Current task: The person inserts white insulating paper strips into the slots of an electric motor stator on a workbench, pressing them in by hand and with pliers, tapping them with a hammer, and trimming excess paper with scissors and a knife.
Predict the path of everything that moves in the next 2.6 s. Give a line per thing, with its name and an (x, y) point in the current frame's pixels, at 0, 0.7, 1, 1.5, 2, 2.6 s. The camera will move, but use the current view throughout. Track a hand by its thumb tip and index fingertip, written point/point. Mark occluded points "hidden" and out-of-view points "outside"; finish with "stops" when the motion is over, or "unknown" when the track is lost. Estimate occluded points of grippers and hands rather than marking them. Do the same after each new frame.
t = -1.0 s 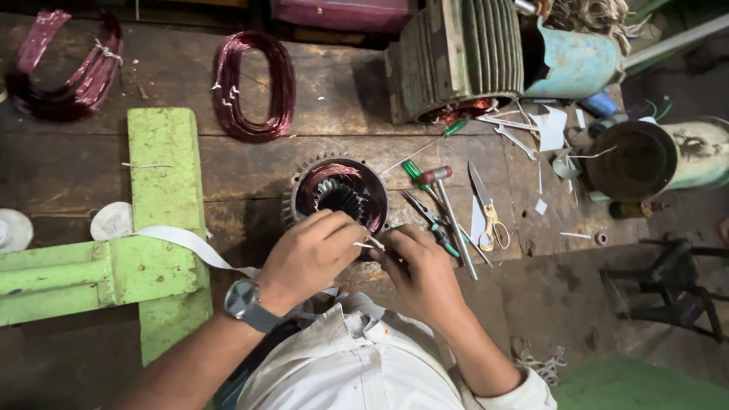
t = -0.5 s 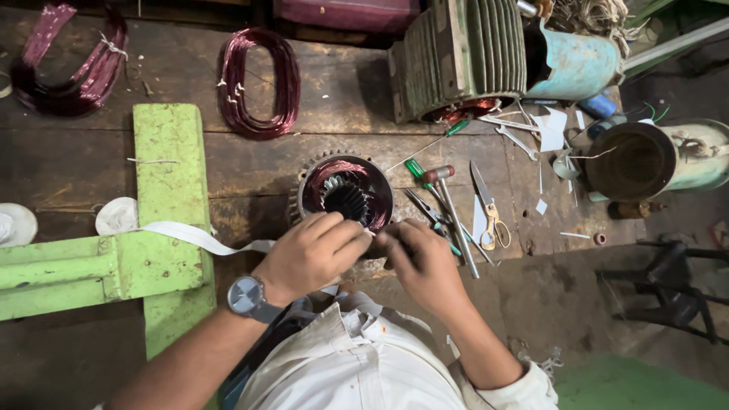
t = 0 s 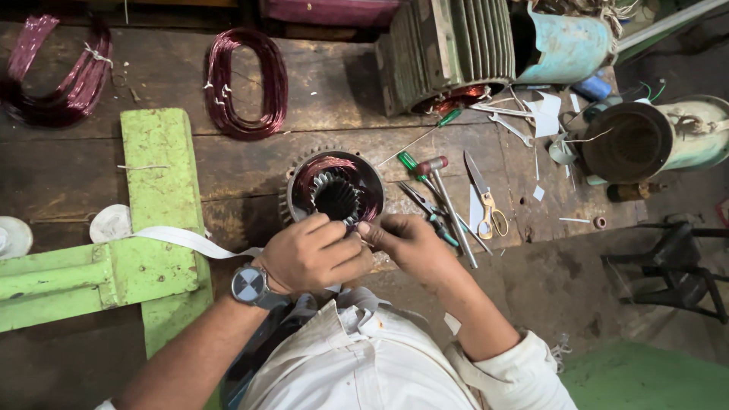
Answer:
gold-handled scissors: (485, 198) (485, 198) (485, 198) (495, 187) (503, 194) (477, 228)
white cloth tape strip: (208, 248) (209, 246) (214, 237) (279, 224) (315, 242) (322, 262)
left hand: (355, 257)/(361, 254) (310, 245)/(297, 245) (333, 235)/(305, 254) (376, 221)/(356, 199) (420, 209)/(417, 212) (403, 237)/(401, 235)
right hand: (363, 231)/(369, 247) (398, 214)/(398, 211) (383, 221)/(379, 214) (492, 218)/(502, 200) (509, 214)/(511, 213) (498, 265)/(493, 212)

